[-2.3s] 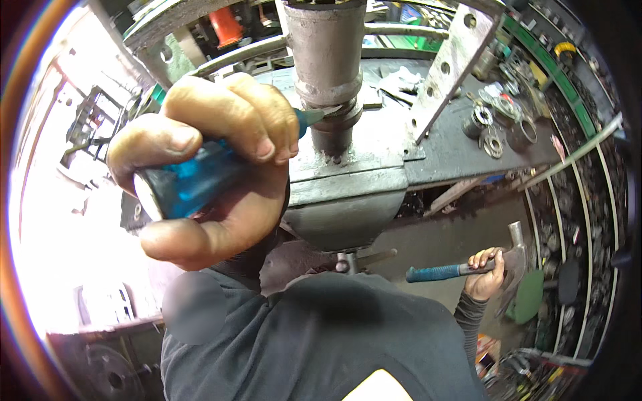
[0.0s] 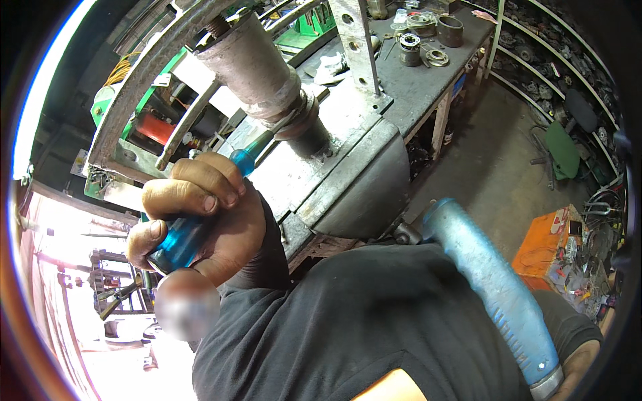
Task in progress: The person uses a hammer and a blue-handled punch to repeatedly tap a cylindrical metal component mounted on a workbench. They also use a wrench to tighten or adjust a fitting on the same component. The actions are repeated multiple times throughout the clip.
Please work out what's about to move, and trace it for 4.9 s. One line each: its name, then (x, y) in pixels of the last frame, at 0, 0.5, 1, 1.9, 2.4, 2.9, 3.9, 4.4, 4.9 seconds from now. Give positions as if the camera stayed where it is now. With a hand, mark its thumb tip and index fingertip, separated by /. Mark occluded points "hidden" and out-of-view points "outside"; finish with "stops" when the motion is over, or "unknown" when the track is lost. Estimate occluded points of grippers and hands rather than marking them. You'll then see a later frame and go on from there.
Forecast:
blue-handled punch (screwdriver): (221, 185) (219, 186) (213, 197) (213, 188) (190, 222) (188, 180) (210, 169) (198, 186) (199, 174)
claw hammer with blue grip: (532, 361) (542, 346) (548, 330) (554, 324) (562, 271) (557, 173) (43, 289) (44, 308) (50, 281)
left hand: (163, 315)/(130, 231) (168, 315)/(142, 234) (176, 327)/(144, 241) (175, 324)/(137, 232) (197, 309)/(168, 208) (204, 139)/(211, 136) (215, 136)/(216, 148) (167, 159)/(178, 166) (166, 145)/(180, 161)

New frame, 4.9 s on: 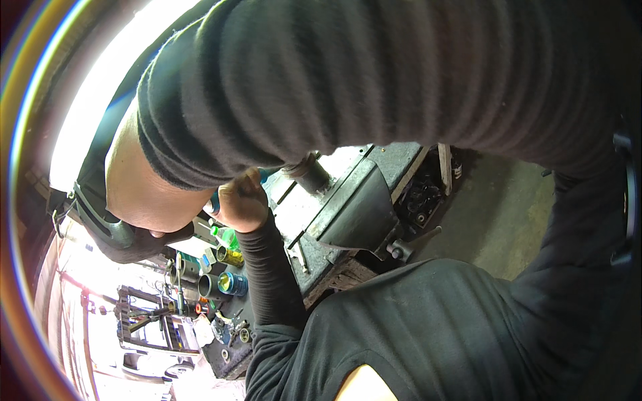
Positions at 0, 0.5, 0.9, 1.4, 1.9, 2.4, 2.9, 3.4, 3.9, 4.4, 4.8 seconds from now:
blue-handled punch (screwdriver): (241, 188) (246, 178) (238, 171) (243, 169) (242, 174) (252, 174) (246, 198) (255, 182) (237, 179) (245, 193) (253, 210)
claw hammer with blue grip: (135, 226) (144, 204) (112, 208) (131, 211) (101, 220) (103, 187) (110, 220) (118, 208) (230, 80) (488, 225) (502, 274)
left hand: (223, 171)/(230, 181) (229, 168)/(234, 177) (219, 157)/(222, 161) (226, 150)/(231, 163) (227, 156)/(230, 166) (230, 170)/(233, 177) (224, 193)/(233, 200) (239, 175)/(246, 183) (222, 167)/(227, 164) (274, 181)/(256, 168) (292, 208)/(266, 199)
right hand: (175, 190)/(177, 171) (188, 172)/(190, 155) (183, 169)/(183, 150) (185, 168)/(186, 153) (185, 160)/(184, 146) (201, 139)/(198, 128) (199, 168)/(195, 156) (193, 168)/(190, 157) (201, 134)/(185, 122) (494, 183)/(487, 193) (513, 247)/(508, 242)

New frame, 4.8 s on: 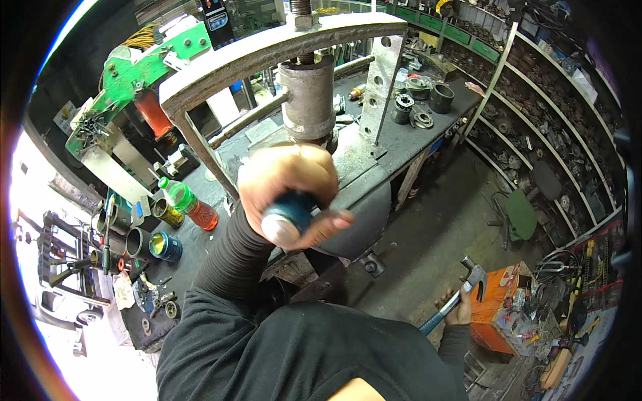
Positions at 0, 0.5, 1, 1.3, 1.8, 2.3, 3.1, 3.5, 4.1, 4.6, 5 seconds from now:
blue-handled punch (screwdriver): (291, 206) (375, 204) (351, 196) (365, 201) (363, 198) (366, 186) (367, 169) (370, 168) (384, 149) (397, 134) (402, 131)
claw hammer with blue grip: (449, 305) (449, 332) (456, 352) (444, 355) (447, 347) (448, 354) outside outside outside (558, 360) (573, 313)
left hand: (352, 220)/(322, 198) (397, 255)/(401, 232) (380, 265)/(366, 233) (387, 243)/(376, 213) (392, 241)/(377, 210) (392, 234)/(378, 207) (394, 207)/(381, 179) (398, 210)/(382, 176) (410, 188)/(398, 155) (426, 167)/(416, 135) (432, 160)/(424, 133)
right hand: (465, 284)/(461, 278) (456, 324)/(457, 318) (494, 359)/(477, 336) (491, 371)/(475, 338) (491, 367)/(476, 329) (481, 383)/(484, 332) outside outside/(520, 396) unknown

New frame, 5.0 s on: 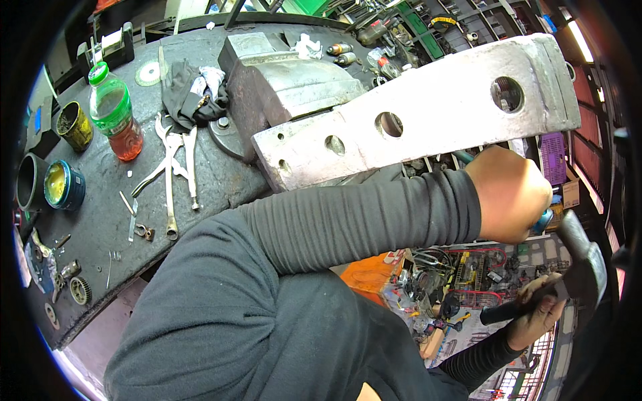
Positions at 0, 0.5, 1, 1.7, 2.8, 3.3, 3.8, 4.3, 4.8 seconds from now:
blue-handled punch (screwdriver): (500, 185) (497, 187) (488, 181) (483, 184) (481, 181) (476, 187) (462, 169) (449, 234) (423, 328)
claw hammer with blue grip: (537, 301) (536, 311) (533, 308) (528, 326) (515, 285) (524, 322) (503, 271) (488, 303) (372, 263)
left hand: (514, 220)/(519, 205) (514, 222)/(519, 207) (506, 216)/(512, 199) (502, 222)/(505, 208) (499, 214)/(498, 201) (497, 219)/(497, 206) (478, 199)/(480, 185) (456, 270)/(460, 257) (395, 339)/(389, 333)
right hand: (553, 298)/(553, 271) (555, 319)/(557, 287) (536, 307)/(539, 291) (533, 340)/(535, 316) (512, 294)/(516, 286) (522, 340)/(527, 313) (493, 271)/(501, 266) (500, 317)/(502, 299) (366, 257)/(366, 259)

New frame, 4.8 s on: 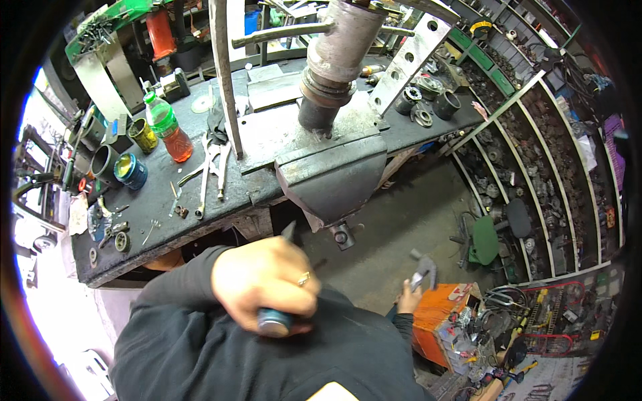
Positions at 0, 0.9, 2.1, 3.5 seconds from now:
blue-handled punch (screwdriver): (279, 286) (151, 204) (143, 206) (143, 206)
claw hammer with blue grip: (411, 288) (315, 275) (158, 210) (158, 210)
metal wrench with bent tip: (205, 182) (205, 182) (209, 179) (403, 298)
left hand: (306, 327)/(294, 311) (170, 228)/(172, 224) (161, 276)/(164, 268) (388, 302)/(390, 293)
right hand: (406, 280)/(407, 283) (307, 278)/(309, 270) (207, 201)/(205, 198) (482, 339)/(464, 316)

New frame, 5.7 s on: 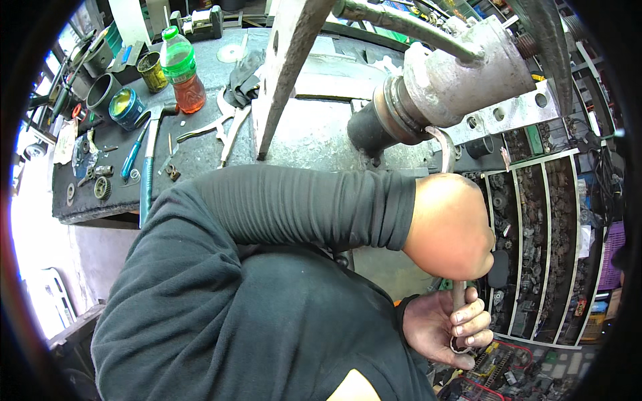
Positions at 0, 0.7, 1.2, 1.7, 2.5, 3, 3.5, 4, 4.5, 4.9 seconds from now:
metal wrench with bent tip: (456, 246) (461, 233) (462, 234) (467, 237) (459, 233) (461, 232) (456, 237) (459, 236) (461, 236) (468, 228)
left hand: (452, 264)/(454, 247) (457, 253)/(456, 237) (459, 251)/(457, 236) (468, 251)/(462, 235) (456, 254)/(455, 241) (457, 256)/(456, 241) (456, 254)/(455, 241) (457, 260)/(457, 244) (458, 256)/(456, 242) (465, 250)/(462, 234)
right hand: (472, 368)/(465, 342) (483, 356)/(471, 333) (478, 358)/(468, 334) (487, 370)/(482, 342) (475, 363)/(466, 340) (482, 360)/(476, 336) (469, 366)/(473, 355) (474, 362)/(470, 347) (476, 362)/(470, 347) (492, 346)/(480, 335)

